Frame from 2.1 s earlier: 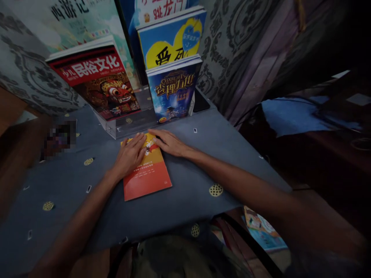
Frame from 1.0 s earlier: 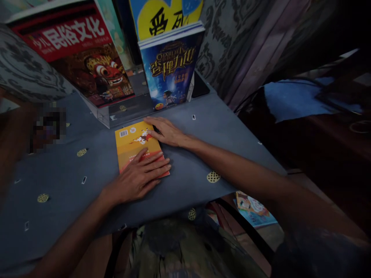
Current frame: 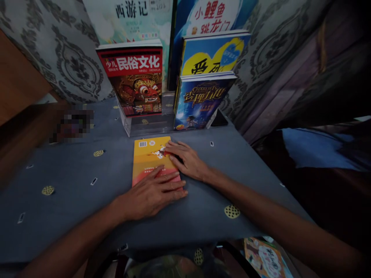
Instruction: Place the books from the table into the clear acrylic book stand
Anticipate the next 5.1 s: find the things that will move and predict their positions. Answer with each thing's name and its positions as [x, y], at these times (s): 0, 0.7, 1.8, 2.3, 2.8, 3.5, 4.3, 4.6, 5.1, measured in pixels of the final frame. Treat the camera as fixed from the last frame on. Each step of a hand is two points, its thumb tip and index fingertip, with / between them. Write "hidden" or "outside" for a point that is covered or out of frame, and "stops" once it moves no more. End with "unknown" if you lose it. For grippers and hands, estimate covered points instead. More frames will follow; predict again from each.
orange and yellow paperback book: [155, 166] [155, 166] [134, 211] [131, 165] [144, 142] [155, 158] [155, 162] stops
left hand: [171, 199]/[188, 195] [178, 215]/[183, 175] [124, 264]/[142, 233] [134, 172]/[119, 158] [123, 131]/[131, 125] [139, 139]/[142, 143] [136, 147]/[138, 144] [138, 147]/[141, 142] [155, 144]/[163, 139]
right hand: [171, 156]/[161, 150] [170, 156]/[163, 147] [163, 175]/[167, 182] [162, 186]/[154, 172] [163, 164]/[159, 164] [169, 151]/[166, 147] [176, 150]/[169, 144] [175, 152]/[168, 148] [175, 152]/[168, 150]

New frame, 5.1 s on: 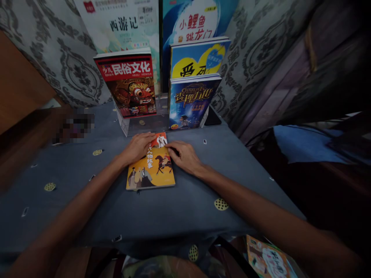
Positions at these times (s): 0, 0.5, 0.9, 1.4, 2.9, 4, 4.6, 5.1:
orange and yellow paperback book: [150, 159] [150, 159] [150, 159] [150, 159] [150, 159] [134, 155] stops
left hand: [150, 143]/[158, 138] [155, 143]/[165, 140] [156, 156]/[170, 155] [162, 186]/[176, 185] [171, 199]/[176, 174] [156, 156]/[153, 153] stops
right hand: [169, 150]/[162, 148] [170, 147]/[164, 144] [174, 144]/[168, 134] [163, 150]/[156, 141] [162, 151]/[157, 141] [170, 139]/[162, 137] [175, 136]/[166, 132] [174, 138]/[165, 134]

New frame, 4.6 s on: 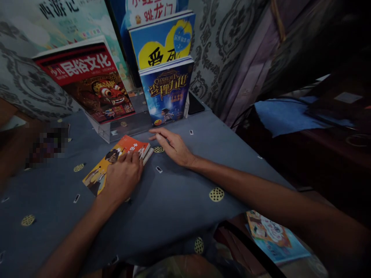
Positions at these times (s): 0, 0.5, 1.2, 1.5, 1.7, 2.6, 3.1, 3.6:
left hand: [140, 158]/[137, 154] [140, 158]/[137, 155] [124, 156]/[120, 153] [123, 157]/[116, 159] [124, 157]/[116, 160] [141, 195]/[144, 180] [136, 192]/[144, 181] [134, 192]/[144, 180]
right hand: [156, 135]/[147, 133] [155, 138]/[145, 135] [150, 151]/[148, 153] [145, 149]/[139, 144] [144, 148]/[140, 143] [146, 165]/[138, 162] [144, 176]/[130, 172] [144, 207]/[147, 207]

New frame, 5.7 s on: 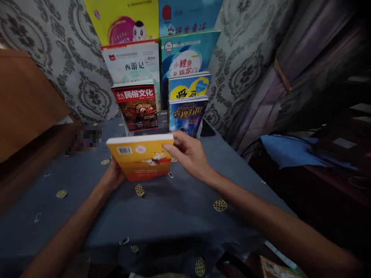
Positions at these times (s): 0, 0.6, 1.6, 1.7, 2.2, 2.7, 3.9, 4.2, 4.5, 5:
orange and yellow paperback book: [143, 158] [145, 171] [142, 171] [142, 172] [143, 171] [143, 172] [138, 171] [137, 168] stops
left hand: [121, 151]/[140, 154] [141, 163]/[135, 163] [166, 167]/[163, 163] [164, 167]/[163, 164] [164, 167]/[161, 165] [163, 162]/[160, 165] [148, 166]/[145, 160] [148, 161]/[141, 159] [148, 175]/[146, 162] [144, 191]/[147, 179]
right hand: [162, 143]/[161, 143] [163, 152]/[169, 157] [168, 149]/[172, 158] [167, 150]/[172, 159] [172, 143]/[169, 150] [172, 142]/[169, 149] [156, 150]/[153, 153] [151, 146]/[149, 149] [152, 150]/[149, 152] [150, 171]/[144, 174]

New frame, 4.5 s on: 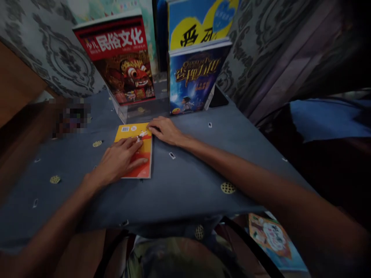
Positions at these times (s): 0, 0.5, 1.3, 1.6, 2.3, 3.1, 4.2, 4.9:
orange and yellow paperback book: [132, 149] [132, 149] [132, 149] [132, 149] [129, 155] [138, 197] [122, 128] [133, 125]
left hand: [145, 158]/[143, 143] [141, 176]/[145, 163] [127, 156]/[130, 147] [124, 146]/[126, 135] [126, 151]/[127, 139] [132, 189]/[134, 168] [81, 106]/[113, 113] [118, 127]/[125, 125]
right hand: [149, 128]/[145, 131] [146, 154]/[139, 158] [141, 166]/[137, 160] [137, 145]/[136, 132] [140, 160]/[136, 144] [169, 237]/[145, 203] [150, 99]/[149, 119] [152, 131]/[152, 123]

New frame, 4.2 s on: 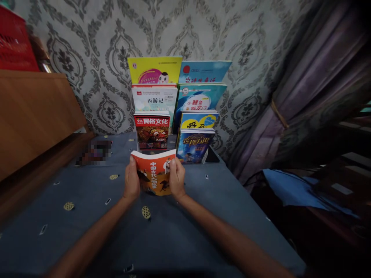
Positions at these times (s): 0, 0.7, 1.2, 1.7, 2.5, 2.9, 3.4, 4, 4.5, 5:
orange and yellow paperback book: [155, 173] [155, 169] [153, 175] [155, 175] [154, 174] [150, 170] [152, 167] [154, 131] [154, 137] [154, 138]
left hand: [133, 154]/[144, 159] [144, 168]/[145, 166] [143, 174]/[142, 174] [142, 174]/[142, 173] [138, 173]/[141, 173] [136, 168]/[140, 174] [134, 170]/[139, 176] [137, 131]/[143, 136] [139, 135]/[142, 141] [139, 136]/[141, 143]
right hand: [173, 159]/[168, 168] [166, 175]/[165, 169] [163, 190]/[162, 178] [165, 188]/[163, 178] [165, 185]/[164, 172] [168, 177]/[162, 175] [169, 172]/[166, 165] [169, 134]/[168, 123] [167, 138]/[166, 129] [166, 140]/[165, 133]

